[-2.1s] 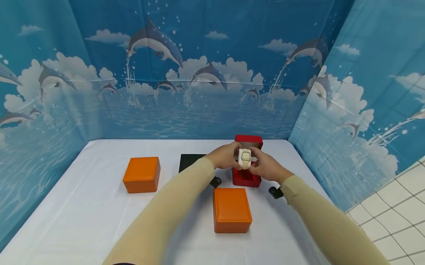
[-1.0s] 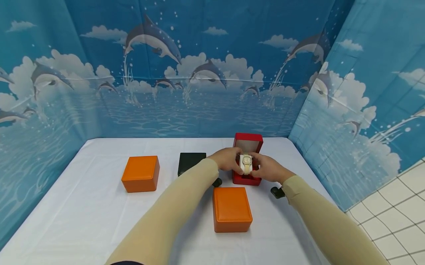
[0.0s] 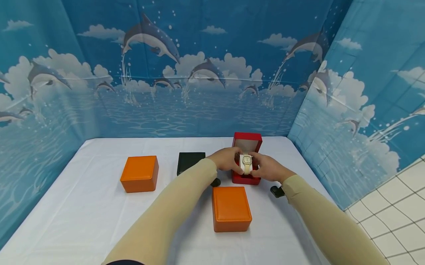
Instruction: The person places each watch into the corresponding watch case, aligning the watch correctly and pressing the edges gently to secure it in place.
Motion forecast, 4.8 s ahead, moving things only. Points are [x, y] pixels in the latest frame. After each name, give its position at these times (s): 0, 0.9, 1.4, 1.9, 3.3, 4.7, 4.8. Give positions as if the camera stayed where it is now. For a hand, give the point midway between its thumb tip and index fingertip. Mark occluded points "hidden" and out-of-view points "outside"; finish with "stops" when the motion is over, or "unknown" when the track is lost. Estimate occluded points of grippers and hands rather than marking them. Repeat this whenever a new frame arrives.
right hand: [254, 164] [254, 166] [255, 167] [256, 169] stops

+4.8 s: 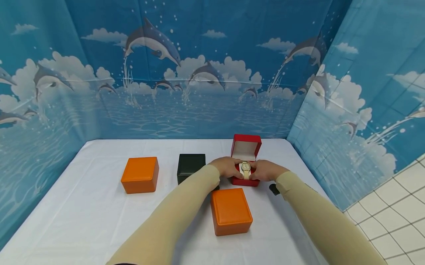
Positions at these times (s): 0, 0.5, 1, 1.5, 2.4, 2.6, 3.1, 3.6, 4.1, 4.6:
right hand: [255, 174] [255, 174] [255, 174] [255, 172] [261, 165] [265, 159] [268, 142] [263, 139] stops

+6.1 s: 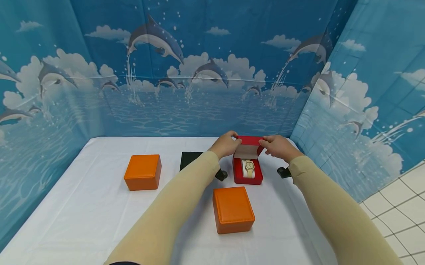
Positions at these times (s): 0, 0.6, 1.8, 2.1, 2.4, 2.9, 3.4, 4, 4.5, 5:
left hand: [247, 139] [247, 140] [247, 141] [247, 142] [247, 143] [247, 144] [247, 145] stops
right hand: [267, 140] [268, 141] [267, 144] [267, 145] [267, 145] [267, 146] [267, 147] stops

